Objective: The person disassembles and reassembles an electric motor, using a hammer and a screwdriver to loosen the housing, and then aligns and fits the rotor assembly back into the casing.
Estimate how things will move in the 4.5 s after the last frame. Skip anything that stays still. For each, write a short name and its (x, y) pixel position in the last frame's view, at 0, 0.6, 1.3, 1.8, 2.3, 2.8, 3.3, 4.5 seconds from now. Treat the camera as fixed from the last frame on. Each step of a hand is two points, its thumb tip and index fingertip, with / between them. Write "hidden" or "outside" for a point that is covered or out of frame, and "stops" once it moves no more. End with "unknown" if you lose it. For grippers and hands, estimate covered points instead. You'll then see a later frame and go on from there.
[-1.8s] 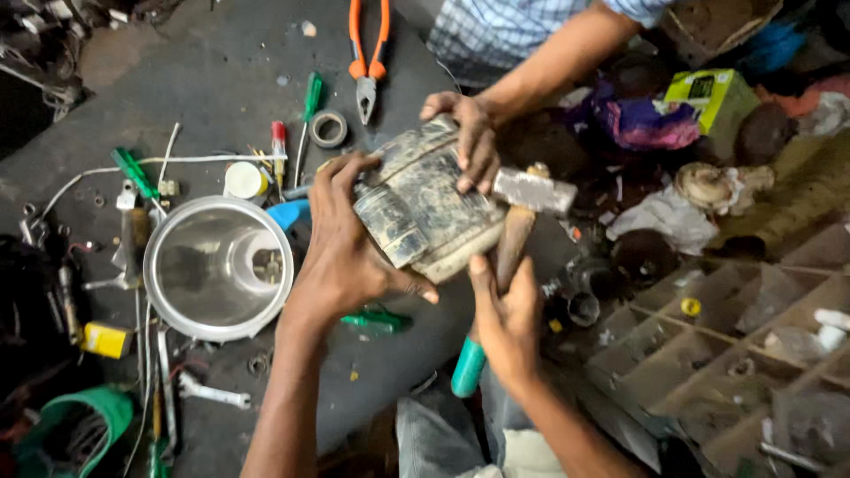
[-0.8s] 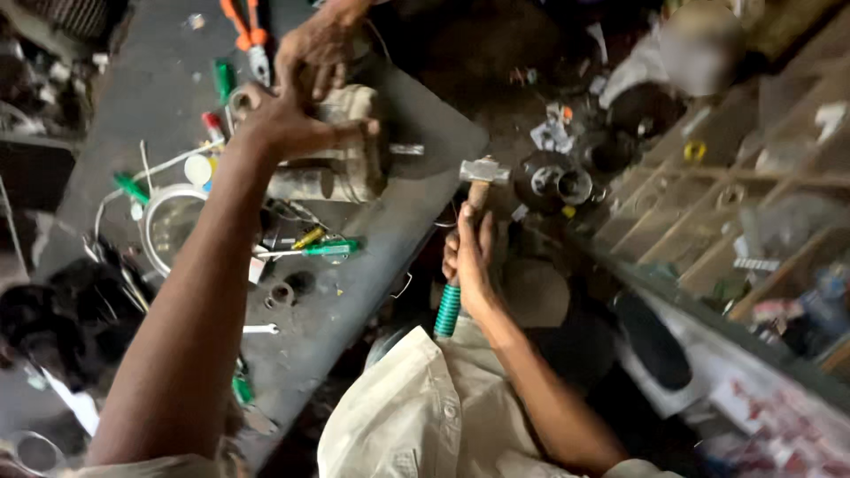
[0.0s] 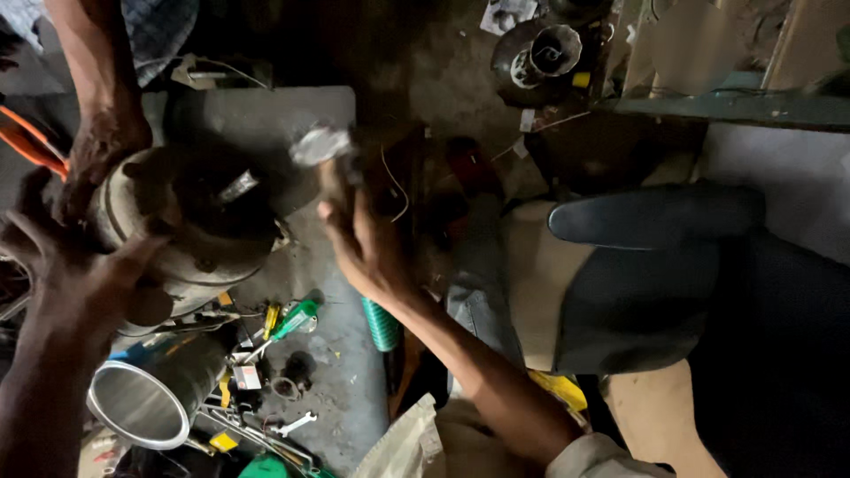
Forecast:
grey electric motor: (183, 228) (219, 212) (263, 219) (267, 198) (256, 204) (262, 244) (273, 177) (254, 184)
hammer with green grip: (348, 226) (343, 236) (375, 153) (383, 120) (389, 152) (349, 193) (426, 193) (369, 250)
left hand: (174, 244)/(35, 182) (208, 249)/(132, 176) (255, 226)/(141, 154) (257, 191)/(143, 118) (266, 198)/(168, 111) (253, 246)/(140, 172) (263, 172)/(145, 134) (244, 174)/(134, 127)
right hand: (330, 213)/(340, 191) (325, 210)/(341, 208) (363, 177)/(379, 145) (376, 150)/(386, 109) (383, 197)/(384, 164) (389, 195)/(397, 148) (405, 221)/(413, 203) (375, 268)/(380, 246)

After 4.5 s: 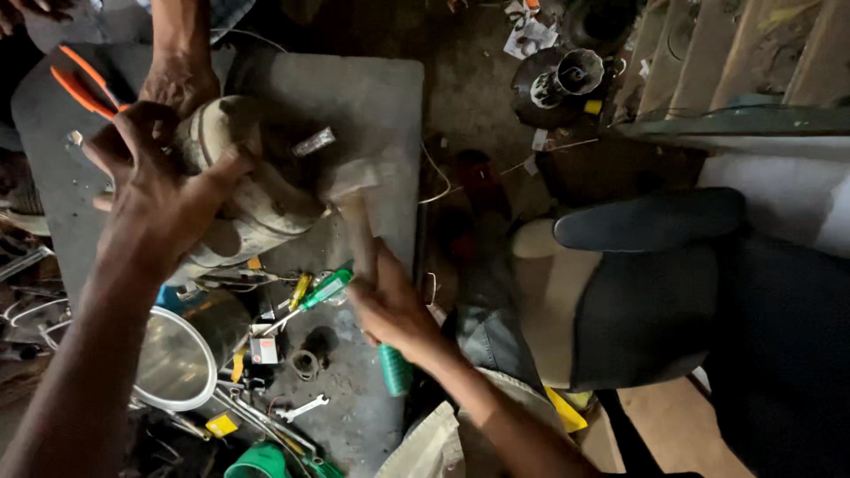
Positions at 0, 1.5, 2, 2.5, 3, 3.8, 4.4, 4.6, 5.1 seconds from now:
grey electric motor: (246, 179) (240, 249) (235, 289) stops
hammer with green grip: (367, 259) (426, 300) (373, 318) (373, 306) (360, 363) (352, 367) stops
left hand: (243, 165)/(121, 102) (124, 259)/(114, 221) outside/(255, 469) (283, 457)/(289, 443) (272, 422)/(237, 413) (273, 399)/(274, 396) (288, 371)/(282, 368) (260, 396)/(260, 385) (311, 462)/(313, 445)
right hand: (372, 279)/(378, 255) (411, 358)/(422, 323) (354, 358)/(340, 332) (353, 353)/(335, 330) (337, 404)/(317, 389) (286, 398)/(266, 392) (284, 398)/(272, 391) (297, 364)/(292, 349) (289, 346)/(293, 333)

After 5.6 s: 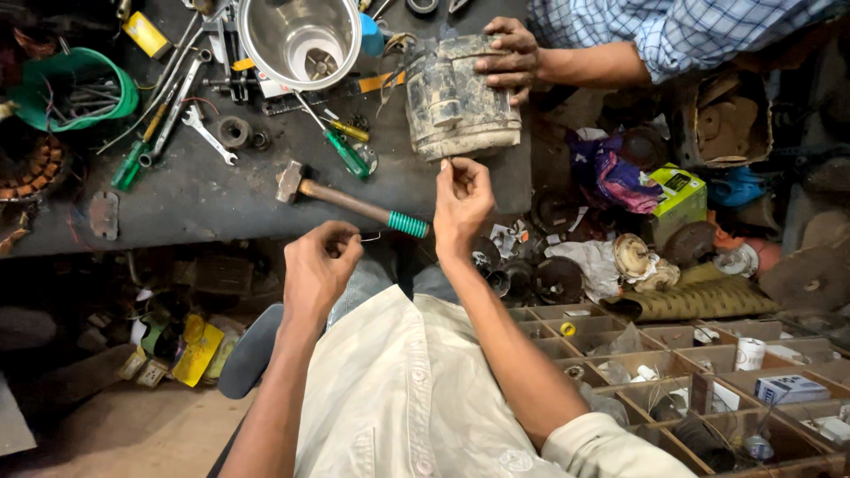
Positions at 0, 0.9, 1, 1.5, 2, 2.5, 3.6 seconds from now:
left hand: (356, 239)/(352, 229) (361, 240)/(356, 229) (361, 238)/(357, 227) (358, 240)/(354, 227) (358, 241)/(353, 227) (359, 238)/(354, 225) (366, 215)/(361, 204)
right hand: (446, 164)/(452, 164) (443, 161)/(436, 170) (449, 165)/(431, 170) (437, 165)/(433, 166) (434, 169)/(440, 165) (438, 166)/(439, 164) (450, 170)/(436, 174)

